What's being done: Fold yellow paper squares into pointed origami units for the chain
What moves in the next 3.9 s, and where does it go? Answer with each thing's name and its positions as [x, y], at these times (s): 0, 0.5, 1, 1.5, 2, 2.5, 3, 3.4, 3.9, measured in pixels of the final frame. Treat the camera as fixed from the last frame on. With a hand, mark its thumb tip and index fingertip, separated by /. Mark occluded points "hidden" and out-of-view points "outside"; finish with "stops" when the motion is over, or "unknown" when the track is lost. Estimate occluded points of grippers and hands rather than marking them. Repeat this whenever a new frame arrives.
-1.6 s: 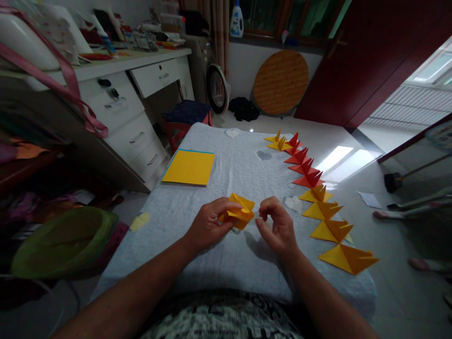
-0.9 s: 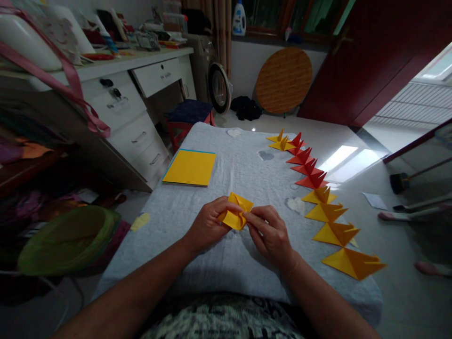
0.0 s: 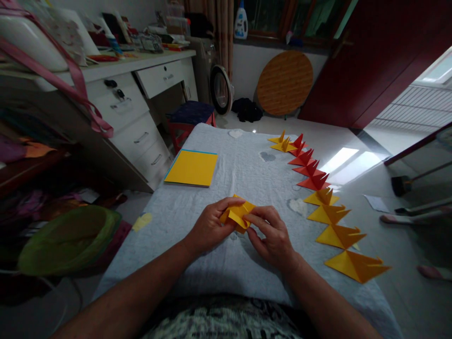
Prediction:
folded yellow origami paper: [239, 214] [239, 210] [241, 211] [241, 216] [240, 223] [237, 224] [237, 222] [236, 222] [235, 218]
left hand: [238, 223]/[244, 205] [238, 220]/[241, 197] [246, 222]/[244, 198] [244, 227]/[245, 201] [240, 216]/[247, 207] [240, 212]/[243, 204] [238, 213]/[242, 205] [238, 211]/[242, 205] [233, 211]/[238, 200]
right hand: [250, 226]/[243, 218] [252, 224]/[255, 216] [252, 222]/[248, 214] [254, 221]/[247, 218] [253, 224]/[245, 222] [248, 235]/[238, 235] [249, 229]/[241, 230] [248, 230]/[243, 226] [249, 228]/[247, 221]

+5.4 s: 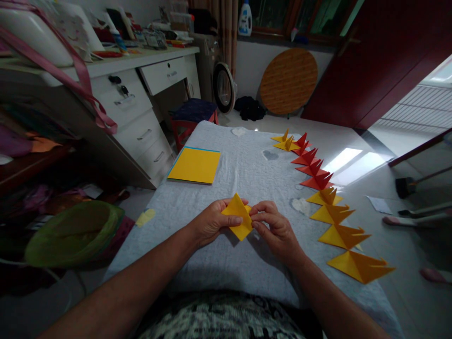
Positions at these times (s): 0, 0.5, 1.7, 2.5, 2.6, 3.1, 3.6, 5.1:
folded yellow origami paper: [239, 217] [240, 211] [242, 222] [240, 224] stops
left hand: [244, 221]/[246, 204] [246, 221]/[246, 195] [237, 216]/[252, 210] [246, 213]/[243, 209] [248, 213]/[245, 213] [249, 213]/[245, 216] [246, 207]/[243, 215] [247, 207]/[241, 211]
right hand: [254, 222]/[248, 223] [254, 220]/[248, 217] [252, 216]/[249, 222] [251, 221]/[250, 227] [250, 221]/[250, 227] [248, 221]/[248, 227] [247, 222]/[249, 227] [248, 223]/[253, 233]

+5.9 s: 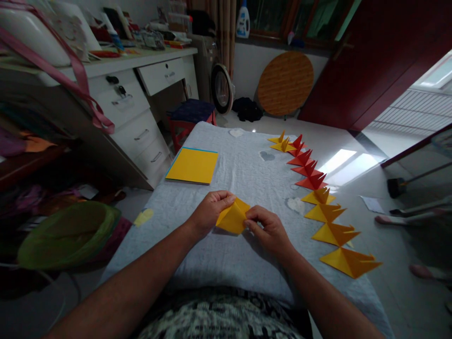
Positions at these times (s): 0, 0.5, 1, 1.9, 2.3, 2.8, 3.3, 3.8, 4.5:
folded yellow origami paper: [233, 217] [236, 212] [236, 209] [246, 200] [247, 210] [251, 220] [241, 203] [241, 205] [243, 207]
left hand: [238, 196]/[235, 206] [245, 214]/[244, 213] [243, 216]/[241, 209] [248, 217]/[243, 201] [252, 226]/[248, 225] [253, 232]/[248, 229] [247, 213]/[244, 208] [246, 213]/[245, 209] [244, 214]/[244, 214]
right hand: [247, 221]/[247, 226] [246, 219]/[249, 215] [247, 218]/[251, 210] [248, 212]/[251, 214] [248, 215]/[248, 217] [266, 203]/[265, 210] [259, 214]/[257, 201] [259, 217]/[258, 200] [259, 218]/[257, 203]

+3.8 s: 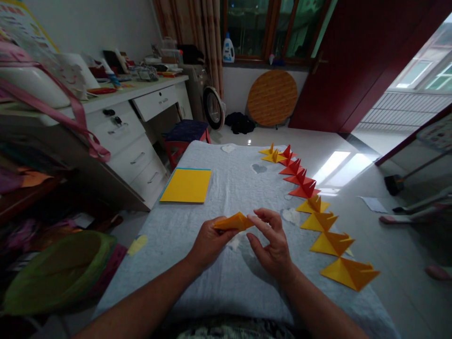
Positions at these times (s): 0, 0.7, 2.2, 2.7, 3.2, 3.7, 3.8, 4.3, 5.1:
left hand: [240, 230]/[240, 226] [238, 232]/[239, 231] [239, 234]/[242, 236] [238, 232]/[241, 231] [234, 227]/[234, 223] [235, 226]/[232, 229] [235, 227]/[233, 227] [234, 226]/[233, 220] [236, 232]/[236, 229]
right hand: [252, 233]/[248, 217] [252, 235]/[248, 220] [246, 233]/[238, 232] [248, 229]/[244, 228] [253, 225]/[249, 221] [253, 228]/[246, 219] [253, 229]/[245, 219] [252, 232]/[247, 220] [250, 235]/[241, 222]

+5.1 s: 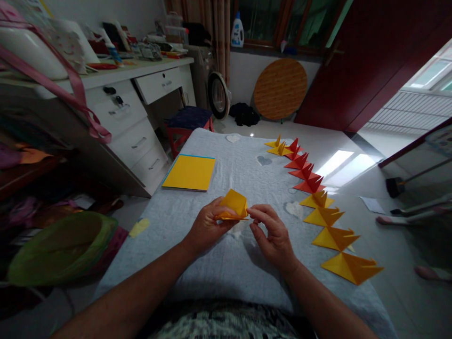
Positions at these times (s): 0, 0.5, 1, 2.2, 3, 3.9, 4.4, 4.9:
left hand: [241, 221]/[240, 219] [240, 220]/[238, 208] [241, 224]/[239, 210] [240, 224]/[241, 223] [239, 225]/[241, 222] [239, 225]/[248, 212] [239, 224]/[242, 223] [239, 226]/[240, 223]
right hand: [254, 225]/[246, 211] [250, 228]/[242, 217] [250, 227]/[241, 219] [254, 222]/[250, 222] [253, 225]/[246, 218] [253, 224]/[247, 218] [253, 228]/[243, 218] [252, 227]/[246, 221]

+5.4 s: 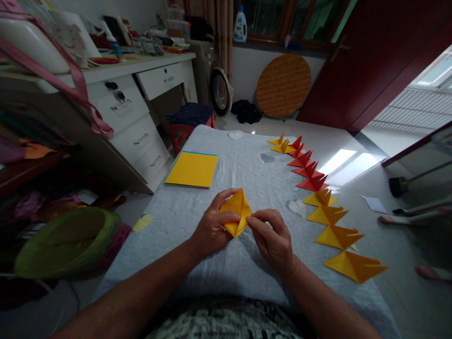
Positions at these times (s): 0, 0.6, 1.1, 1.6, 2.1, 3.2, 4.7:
folded yellow origami paper: [236, 212] [237, 215] [239, 217] [243, 221] [243, 225] [246, 228] [241, 212]
left hand: [243, 224]/[242, 225] [242, 227]/[244, 226] [244, 226]/[246, 223] [248, 236]/[249, 235] [249, 239]/[251, 240] [248, 243]/[247, 244] [248, 224]/[242, 208]
right hand: [256, 226]/[245, 220] [255, 225]/[245, 220] [254, 224]/[245, 222] [253, 217]/[254, 229] [250, 222]/[256, 231] [250, 221]/[253, 227] [250, 223]/[254, 232]

